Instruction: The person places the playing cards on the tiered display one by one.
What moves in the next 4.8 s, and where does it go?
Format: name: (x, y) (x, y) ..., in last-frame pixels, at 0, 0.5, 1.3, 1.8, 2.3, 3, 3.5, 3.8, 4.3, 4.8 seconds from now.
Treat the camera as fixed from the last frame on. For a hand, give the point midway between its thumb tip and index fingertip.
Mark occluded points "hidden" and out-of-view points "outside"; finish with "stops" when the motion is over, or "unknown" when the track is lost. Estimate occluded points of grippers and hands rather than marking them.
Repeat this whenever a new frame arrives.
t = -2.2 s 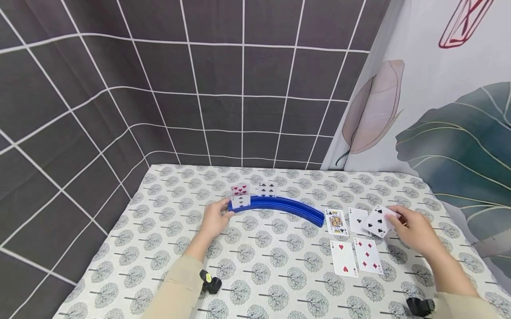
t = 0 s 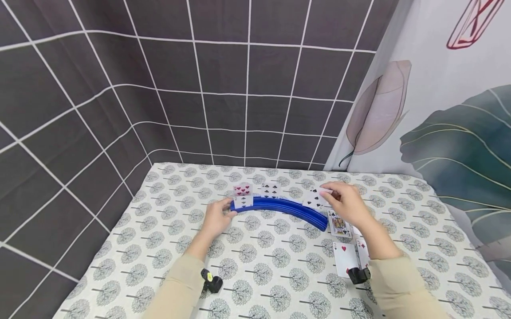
black spades number card: (316, 199) (305, 197) (291, 198) (284, 199) (277, 199) (273, 200) stops
right hand: (325, 191) (313, 192) (299, 194) (291, 194) (284, 196) (279, 197) (276, 195) (276, 195) (283, 197) (291, 197)

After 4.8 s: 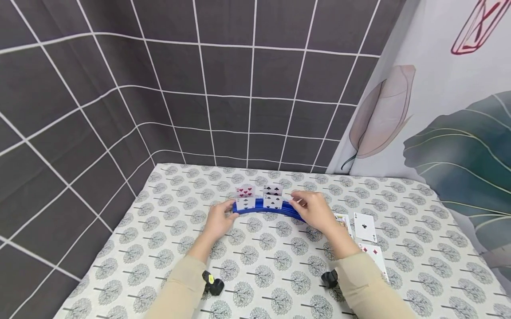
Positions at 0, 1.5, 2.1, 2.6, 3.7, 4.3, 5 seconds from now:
right hand: (294, 199) (319, 201) (330, 203) (337, 203) (351, 206) (360, 217) (366, 224)

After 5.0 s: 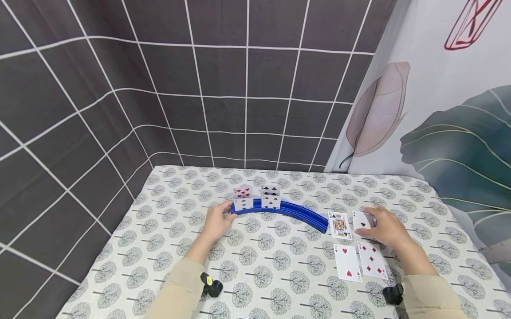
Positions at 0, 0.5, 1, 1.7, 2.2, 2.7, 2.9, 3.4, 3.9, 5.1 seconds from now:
ace of clubs card: (363, 223) (363, 223) (364, 225) (366, 211) (358, 207) (350, 205) (347, 204) (339, 201) (332, 200) (314, 195)
right hand: (364, 222) (366, 222) (375, 217) (382, 203) (374, 200) (366, 198) (362, 197) (354, 195) (345, 194) (326, 189)

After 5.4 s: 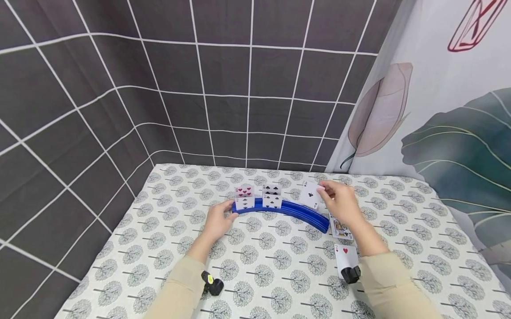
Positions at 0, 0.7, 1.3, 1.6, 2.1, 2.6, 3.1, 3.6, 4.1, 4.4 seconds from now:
ace of clubs card: (311, 195) (299, 195) (296, 196) stops
right hand: (323, 188) (310, 188) (304, 191) (305, 195) (314, 201) (325, 205) (335, 212) (343, 217) (351, 227) (356, 233)

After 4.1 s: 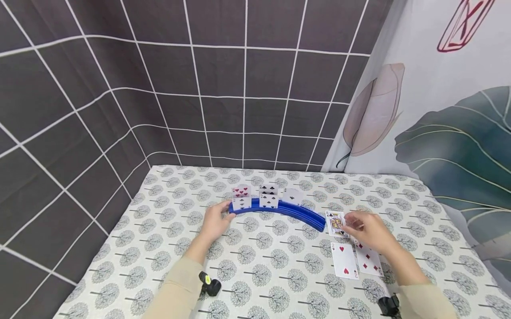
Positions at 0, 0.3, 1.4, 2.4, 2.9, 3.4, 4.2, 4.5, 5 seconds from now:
red diamonds number card: (368, 261) (368, 261) (370, 259) (365, 226) (353, 214) (342, 208) (322, 207) (315, 206) (307, 204)
right hand: (347, 225) (352, 231) (368, 255) (372, 217) (363, 207) (351, 204) (330, 201) (323, 202) (315, 200)

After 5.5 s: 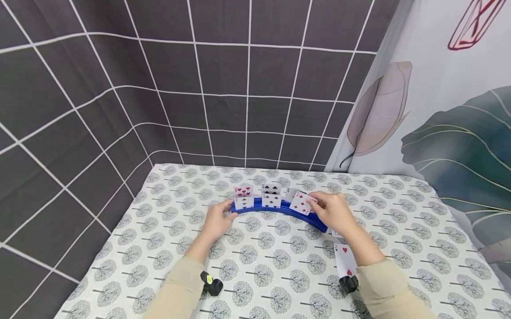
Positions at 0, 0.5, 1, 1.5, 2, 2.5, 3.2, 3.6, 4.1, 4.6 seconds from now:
king of clubs card: (335, 234) (335, 234) (335, 234) (335, 234) (335, 234) (335, 234) (335, 234) (343, 225) stops
right hand: (311, 199) (304, 200) (301, 202) (302, 203) (323, 200) (333, 202) (339, 215) (341, 222) (341, 224) (346, 216)

